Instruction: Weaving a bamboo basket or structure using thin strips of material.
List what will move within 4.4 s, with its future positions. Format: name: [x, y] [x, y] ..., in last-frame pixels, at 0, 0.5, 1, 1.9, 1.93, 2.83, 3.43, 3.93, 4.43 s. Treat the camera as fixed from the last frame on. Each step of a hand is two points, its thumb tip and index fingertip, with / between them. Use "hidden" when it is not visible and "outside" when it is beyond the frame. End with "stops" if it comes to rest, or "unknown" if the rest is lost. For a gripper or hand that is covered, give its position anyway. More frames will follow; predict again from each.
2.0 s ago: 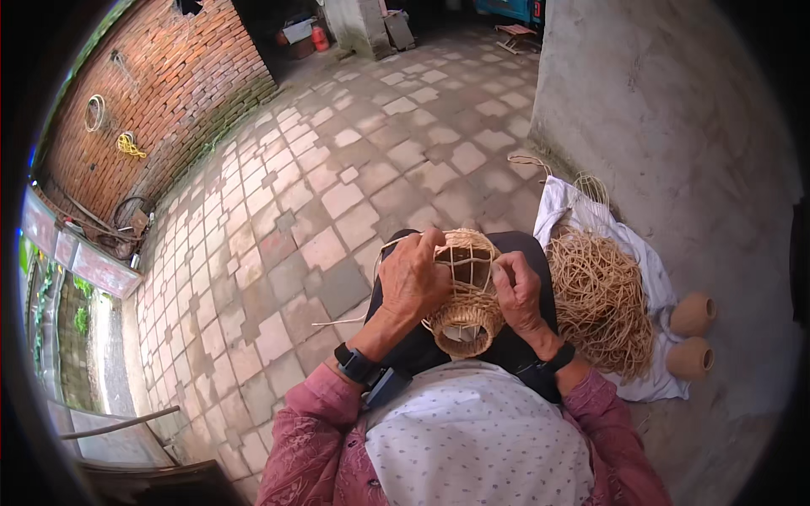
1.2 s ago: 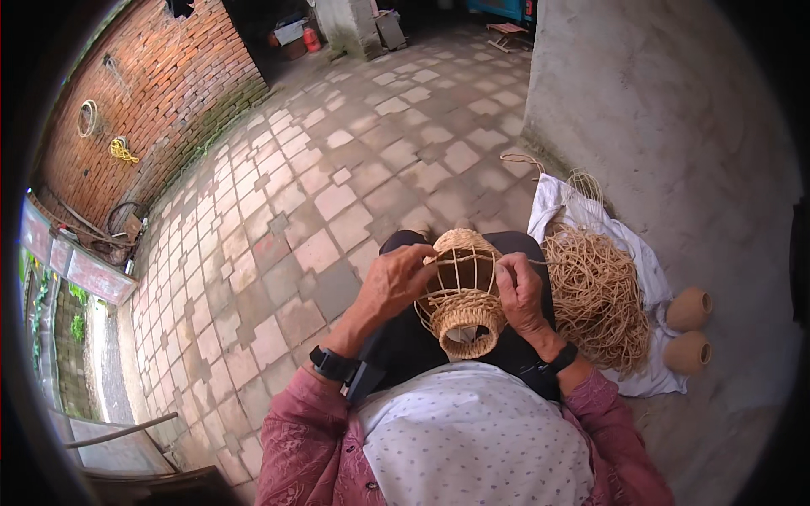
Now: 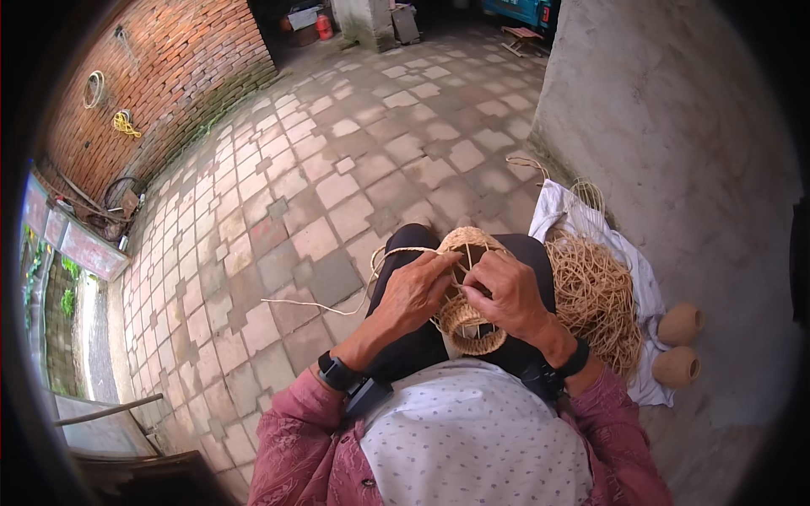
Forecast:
tan weaving strand: [373, 268] [375, 268] [420, 254] [413, 252] [420, 249] [383, 279] [351, 305] stops
long tan weaving strand: hidden hidden hidden [563, 336] [569, 338] [600, 215] [430, 235] [435, 226] [357, 238]
left hand: [447, 277]/[457, 254] [447, 283]/[464, 262] [444, 294]/[453, 281] [413, 286]/[410, 287] [416, 285]/[411, 288] [476, 239]/[478, 212] [207, 197]/[213, 197] [367, 203]/[370, 174] [297, 240]/[301, 252]
right hand: [469, 290]/[475, 286] [478, 288]/[472, 285] [473, 262]/[465, 257] [565, 330]/[566, 331] [564, 330]/[564, 331] [621, 217]/[607, 209] [587, 278]/[584, 281] [515, 218]/[506, 220] [553, 245]/[545, 245]

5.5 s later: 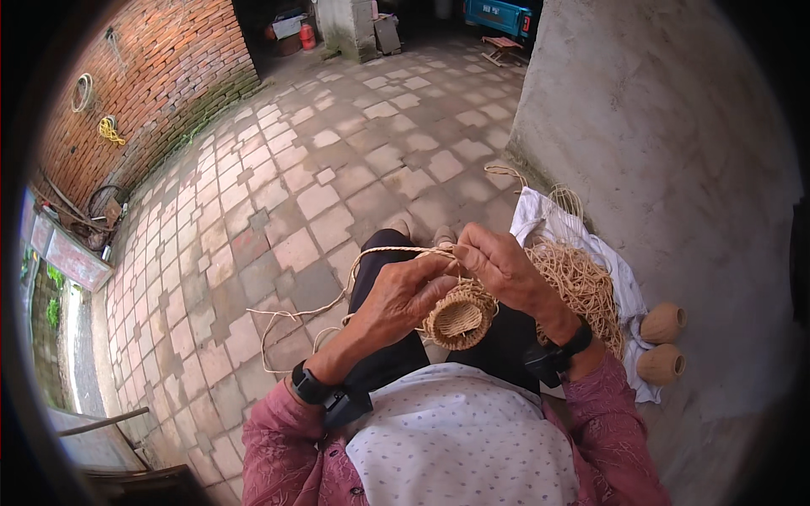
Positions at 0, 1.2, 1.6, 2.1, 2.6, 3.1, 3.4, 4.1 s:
partly woven basket: [458, 307] [453, 292] [452, 299] [457, 296] [459, 297] [454, 291] [458, 293] [456, 297]
tan weaving strand: [323, 309] [335, 306] [334, 308] [352, 282] [368, 269] [366, 271] [374, 265] [380, 257]
long tan weaving strand: [354, 266] [366, 255] [361, 258] [367, 254] [370, 251] [369, 252] [370, 251] [378, 246]
left hand: [452, 283]/[451, 263] [402, 290]/[408, 294] [418, 293]/[414, 292] [421, 273]/[420, 267] [441, 272]/[437, 274] [438, 275]/[435, 276] [445, 279]/[438, 281] [437, 282]/[430, 282]
right hand: [459, 251]/[466, 251] [508, 266]/[508, 263] [439, 270]/[432, 266] [438, 254]/[440, 256] [450, 263]/[441, 258] [453, 315]/[444, 307] [457, 248]/[455, 247] [456, 252]/[452, 239]

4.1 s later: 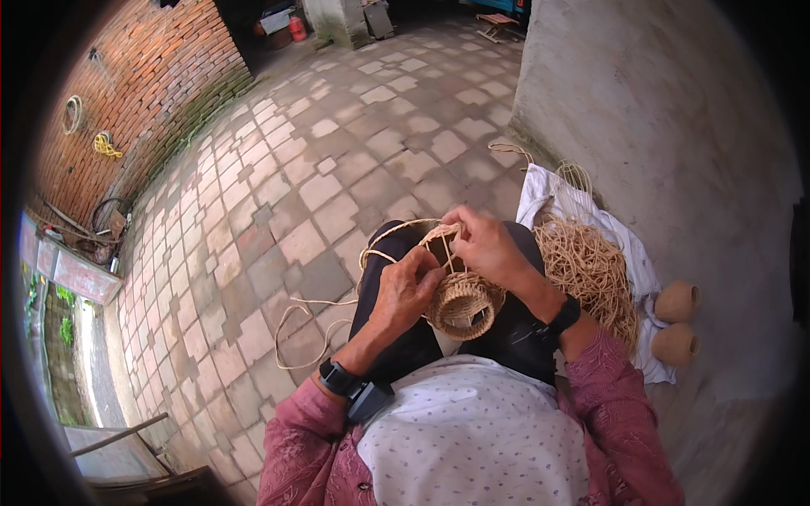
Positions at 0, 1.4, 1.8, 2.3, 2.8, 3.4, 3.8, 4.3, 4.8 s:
long tan weaving strand: [376, 239] [407, 219] [408, 218] [419, 217] [421, 217] [419, 217] [419, 218] [414, 223] [405, 225]
left hand: [440, 272]/[433, 272] [449, 252]/[443, 257] [445, 251]/[439, 259] [465, 272]/[467, 262] [466, 269]/[468, 262] [464, 262]/[467, 259] [461, 268]/[469, 263] [449, 279]/[461, 265] [448, 280]/[459, 265]
right hand: [459, 239]/[453, 226] [462, 259]/[461, 258] [493, 267]/[496, 266] [489, 276]/[487, 273] [473, 288]/[472, 284] [471, 287]/[471, 285] [483, 280]/[487, 276] [479, 283]/[475, 277] [469, 292]/[462, 282]

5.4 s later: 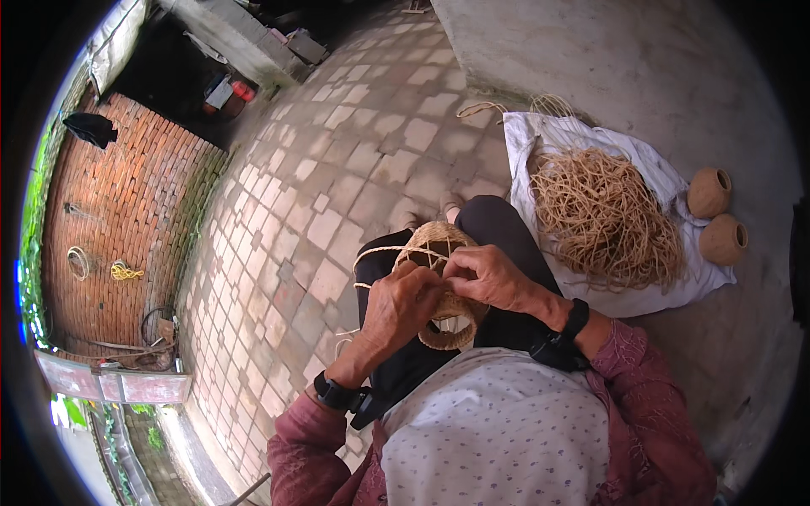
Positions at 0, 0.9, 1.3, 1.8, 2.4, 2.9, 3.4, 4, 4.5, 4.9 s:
right hand: [453, 283]/[452, 277] [443, 288]/[451, 283] [446, 288]/[444, 282] [443, 284]/[449, 282] [438, 270]/[435, 262] [444, 274]/[447, 268] [470, 276]/[469, 273] [460, 267]/[459, 262] [451, 264]/[441, 261] [448, 271]/[444, 270]

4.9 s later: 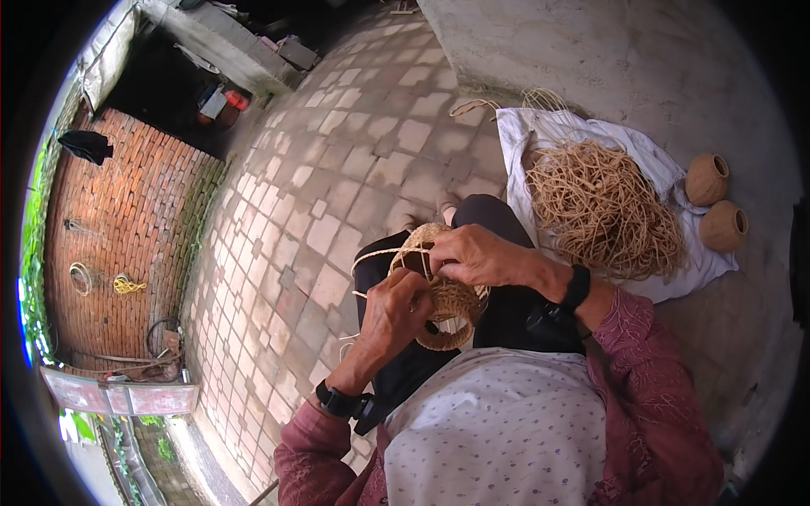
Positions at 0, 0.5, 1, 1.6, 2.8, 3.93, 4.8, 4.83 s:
long tan weaving strand: [367, 254] [366, 255] [367, 254] [367, 254] [367, 255] [366, 263] [360, 269] [360, 269]
left hand: [425, 296]/[425, 289] [424, 298]/[423, 290] [424, 298]/[422, 290] [423, 296]/[421, 290] [427, 295]/[431, 286] [427, 293]/[430, 287] [410, 275]/[416, 268] [409, 272]/[414, 264]
right hand: [442, 273]/[438, 272] [449, 260]/[437, 260] [443, 252]/[438, 249] [439, 274]/[432, 269] [450, 263]/[437, 248] [447, 275]/[445, 274] stops

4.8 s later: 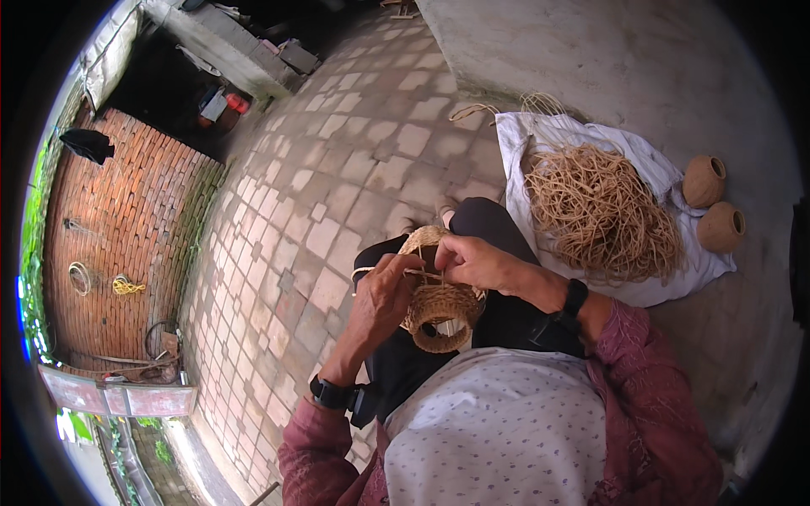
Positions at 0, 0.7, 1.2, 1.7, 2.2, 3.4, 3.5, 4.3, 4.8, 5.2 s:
tan weaving strand: hidden hidden [351, 298] [349, 300] [348, 308] [346, 311] [346, 310] [356, 332] [347, 345] [379, 354]
long tan weaving strand: [361, 269] [359, 268] [355, 267] [346, 272] [344, 278] [345, 274] [346, 274] [348, 270] [346, 276] [347, 261]
left hand: [409, 273]/[414, 265] [409, 292]/[414, 291] [411, 292]/[416, 287] [414, 290]/[420, 283] [410, 301]/[408, 297] [395, 306]/[390, 293] [395, 306]/[390, 292] [404, 343]/[404, 342] [409, 282]/[410, 274] [417, 272]/[417, 264]
right hand: [445, 278]/[441, 269] [444, 284]/[441, 276] [436, 280]/[439, 275] [433, 280]/[444, 287] [441, 278]/[451, 285] [459, 249]/[466, 257] [459, 250]/[466, 258] [451, 254]/[459, 264] [451, 285]/[456, 292] [438, 296]/[445, 302]

